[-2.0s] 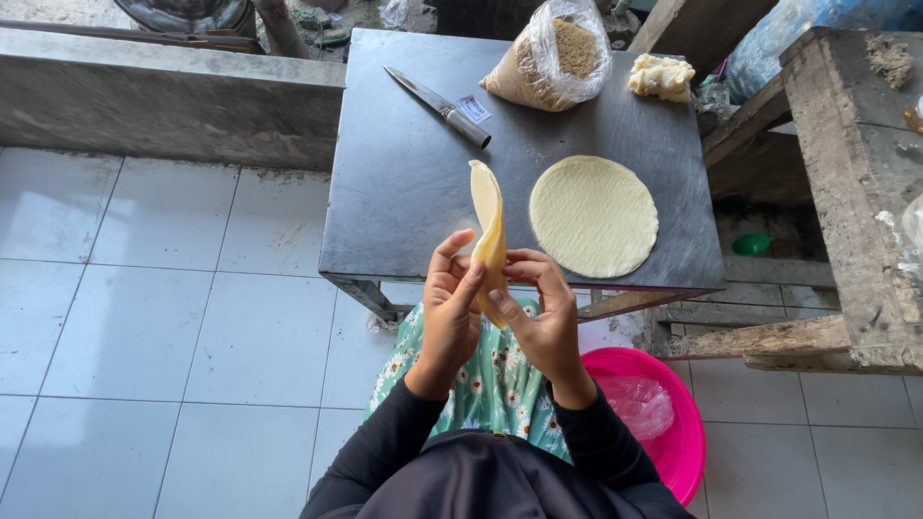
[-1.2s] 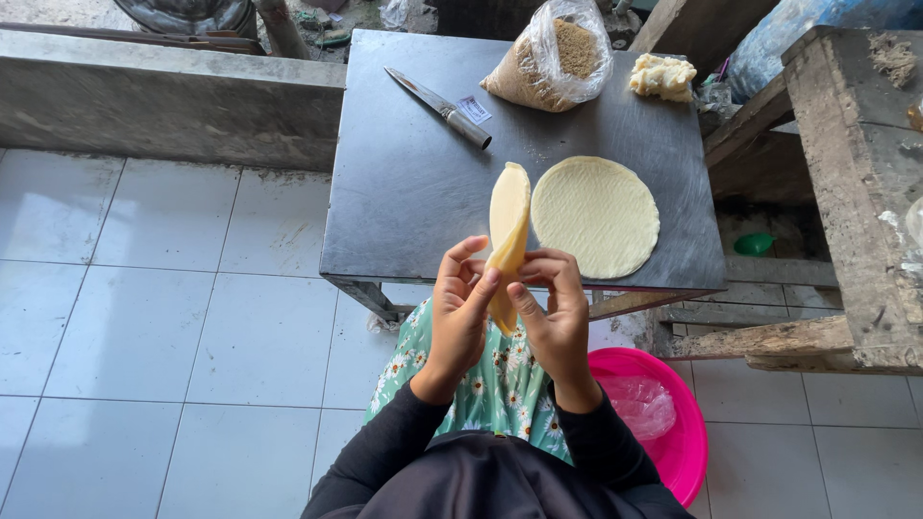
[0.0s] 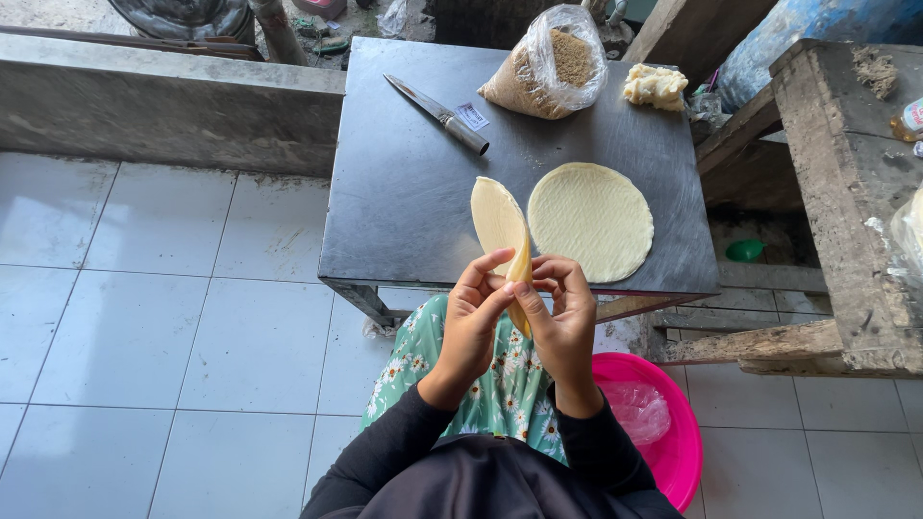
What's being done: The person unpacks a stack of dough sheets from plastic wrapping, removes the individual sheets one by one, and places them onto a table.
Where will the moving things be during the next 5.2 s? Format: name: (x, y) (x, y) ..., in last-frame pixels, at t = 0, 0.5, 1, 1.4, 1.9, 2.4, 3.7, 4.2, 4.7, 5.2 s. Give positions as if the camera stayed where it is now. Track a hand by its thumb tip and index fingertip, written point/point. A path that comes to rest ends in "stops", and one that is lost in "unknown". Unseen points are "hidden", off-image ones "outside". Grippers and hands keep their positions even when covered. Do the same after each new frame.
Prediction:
left hand: (512, 288)/(509, 251) (508, 286)/(498, 249) (518, 291)/(494, 251) (521, 293)/(495, 252) (509, 285)/(496, 253) (511, 289)/(493, 254) (512, 289)/(496, 252) (506, 284)/(483, 243) (510, 300)/(483, 251) (501, 299)/(491, 254)

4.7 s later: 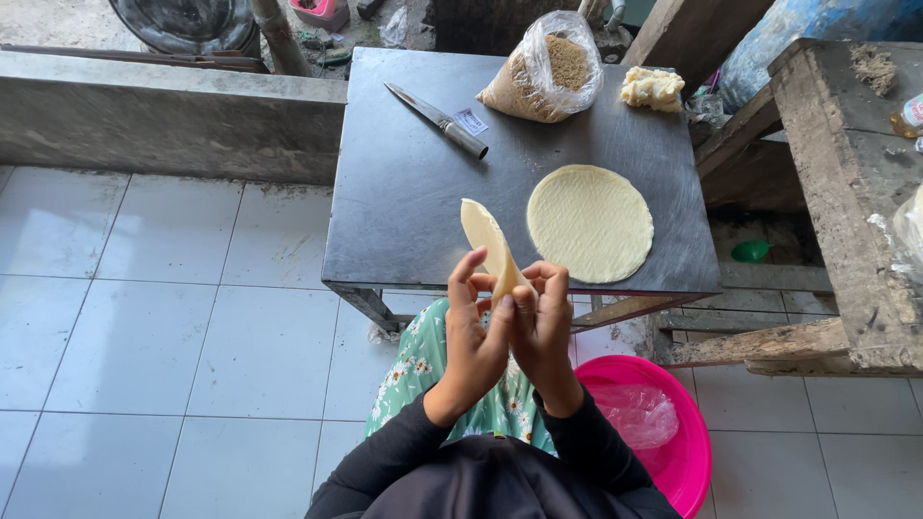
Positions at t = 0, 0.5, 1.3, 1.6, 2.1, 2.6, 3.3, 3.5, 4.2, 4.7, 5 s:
stack of round dough sheets: (492, 248) (495, 244) (452, 284) (242, 294) (243, 298) (258, 286) (350, 277) (375, 272) (408, 272) (434, 242) (499, 205)
thin round dough sheet: hidden hidden (632, 275) (784, 302) (575, 183) (575, 219) (579, 220) (580, 222) (589, 221) stops
left hand: (508, 297)/(480, 250) (499, 297)/(488, 252) (358, 282)/(373, 257) (229, 322)/(215, 296) (206, 329)/(186, 299) (227, 313)/(210, 284) (323, 292)/(317, 261) (347, 290)/(337, 255) (384, 285)/(376, 252) (426, 260)/(412, 222) (490, 242)/(494, 207)
right hand: (520, 284)/(525, 277) (523, 273)/(522, 272) (720, 260)/(713, 270) (827, 265)/(816, 251) (642, 149)/(632, 145) (620, 191)/(626, 193) (618, 194)/(624, 195) (616, 194)/(623, 196) (534, 250)/(545, 235) (528, 253)/(537, 239) (492, 295)/(507, 252)

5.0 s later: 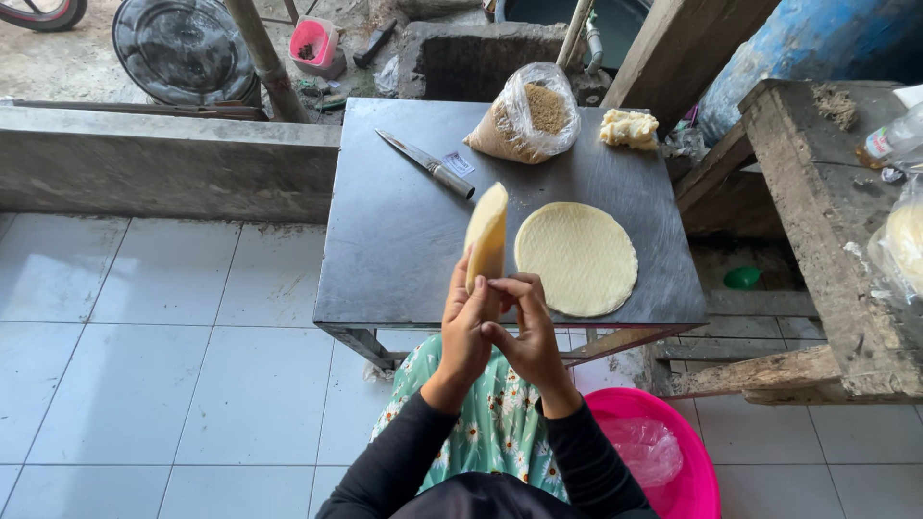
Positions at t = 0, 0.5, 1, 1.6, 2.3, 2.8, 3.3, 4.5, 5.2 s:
stack of round dough sheets: (487, 238) (493, 260) (504, 265) (500, 260) (479, 298) (291, 323) (295, 322) (412, 283) (414, 290)
thin round dough sheet: hidden hidden hidden (519, 277) (583, 283) (763, 289) (556, 245) (566, 248) (570, 250)
left hand: (480, 274)/(483, 240) (476, 284)/(473, 247) (507, 294)/(484, 252) (529, 294)/(486, 247) (413, 290)/(428, 271) (249, 343)/(254, 314) (253, 343)/(256, 311) (376, 292)/(384, 266) (385, 298)/(393, 271)
right hand: (482, 326)/(496, 284) (495, 309)/(496, 295) (520, 296)/(519, 292) (511, 287)/(519, 271) (633, 250)/(620, 258) (755, 236)/(748, 228) (605, 206)/(600, 207) (604, 221)/(624, 209) (520, 279)/(530, 273)

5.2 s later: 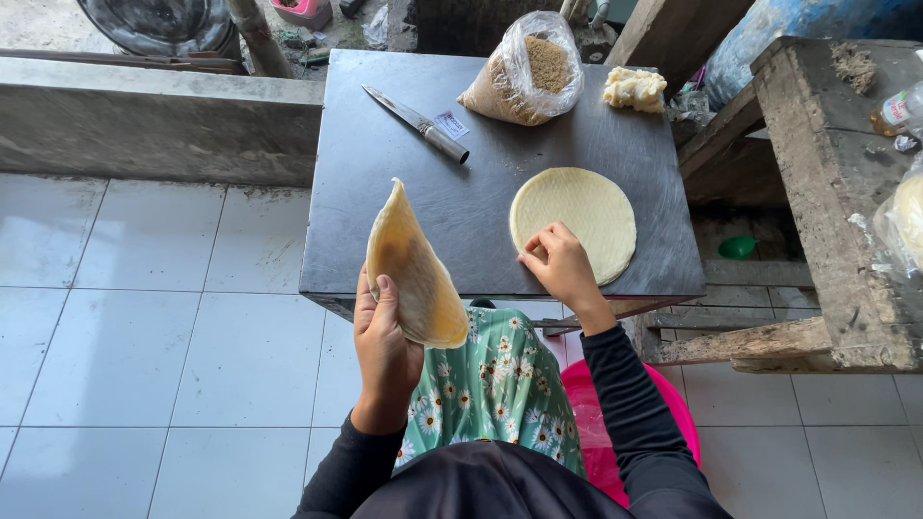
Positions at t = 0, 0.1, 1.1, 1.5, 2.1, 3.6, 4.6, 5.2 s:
stack of round dough sheets: (411, 270) (410, 270) (448, 247) (477, 247) (488, 239) (477, 246) (489, 256) (477, 272)
left hand: (381, 278)/(389, 249) (379, 278)/(387, 249) (424, 262)/(431, 229) (454, 282)/(457, 243) (480, 293)/(469, 255) (512, 301)/(494, 261) (492, 296)/(477, 258) (469, 286)/(480, 264)
right hand: (520, 256)/(530, 251) (521, 255)/(529, 252) (496, 283)/(503, 262) (472, 300)/(483, 280) (488, 308)/(504, 280) (526, 290)/(532, 282) (503, 273)/(500, 274) (532, 253)/(526, 261)

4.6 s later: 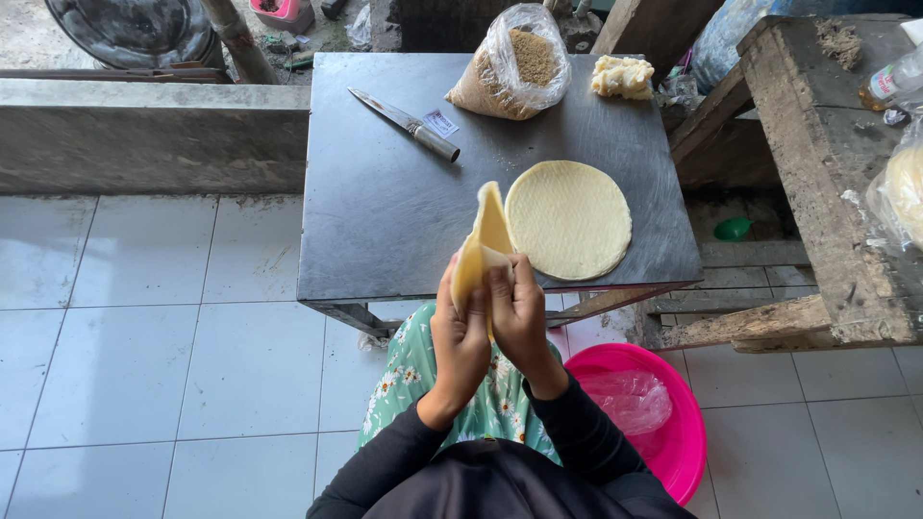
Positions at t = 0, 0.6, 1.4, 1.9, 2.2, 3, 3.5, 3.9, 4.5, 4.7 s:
stack of round dough sheets: (479, 252) (468, 268) (332, 276) (327, 277) (331, 276) (393, 277) (455, 264) (473, 267) (468, 290) (446, 290)
thin round dough sheet: (498, 252) (502, 259) (681, 249) (534, 195) (555, 222) (559, 220) stops
thin round dough sheet: hidden hidden hidden hidden hidden hidden hidden hidden (576, 247) (618, 239)
left hand: (483, 292)/(466, 255) (460, 283)/(470, 261) (299, 292)/(302, 265) (288, 302)/(287, 272) (298, 298)/(295, 269) (360, 293)/(360, 262) (422, 273)/(433, 245) (455, 283)/(457, 255) (385, 287)/(383, 258) (339, 291)/(335, 262)
right hand: (493, 268)/(491, 269) (522, 247)/(517, 255) (722, 202)/(709, 194) (594, 147)/(588, 142) (589, 187)/(595, 183) (594, 188)/(607, 187) (499, 297)/(507, 258) (468, 318)/(483, 282) (633, 221)/(625, 232) (717, 197)/(702, 217)

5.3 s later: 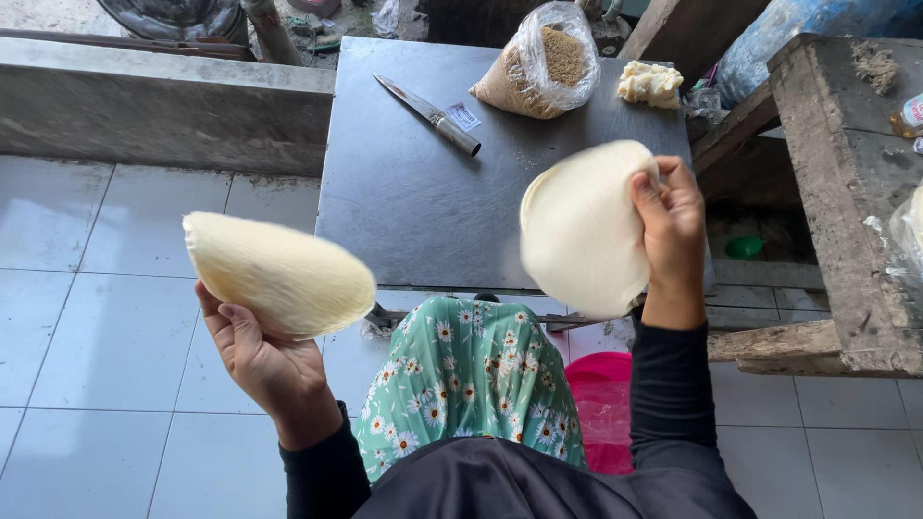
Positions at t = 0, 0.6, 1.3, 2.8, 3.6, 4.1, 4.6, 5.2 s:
stack of round dough sheets: (277, 277) (307, 276) (400, 267) (495, 265) (507, 276) (503, 276) stops
left hand: (225, 308)/(203, 277) (254, 296)/(236, 267) (376, 273)/(365, 243) (515, 298)/(488, 253) (520, 307)/(491, 260) (516, 313)/(487, 262) (493, 302)/(466, 259) (486, 310)/(465, 264)
right hand: (639, 181)/(638, 183) (629, 195)/(637, 193) (608, 209)/(622, 195) (531, 300)/(526, 288) (530, 296)/(522, 290) (527, 300)/(518, 299) (524, 301)/(515, 303) (555, 272)/(549, 271)

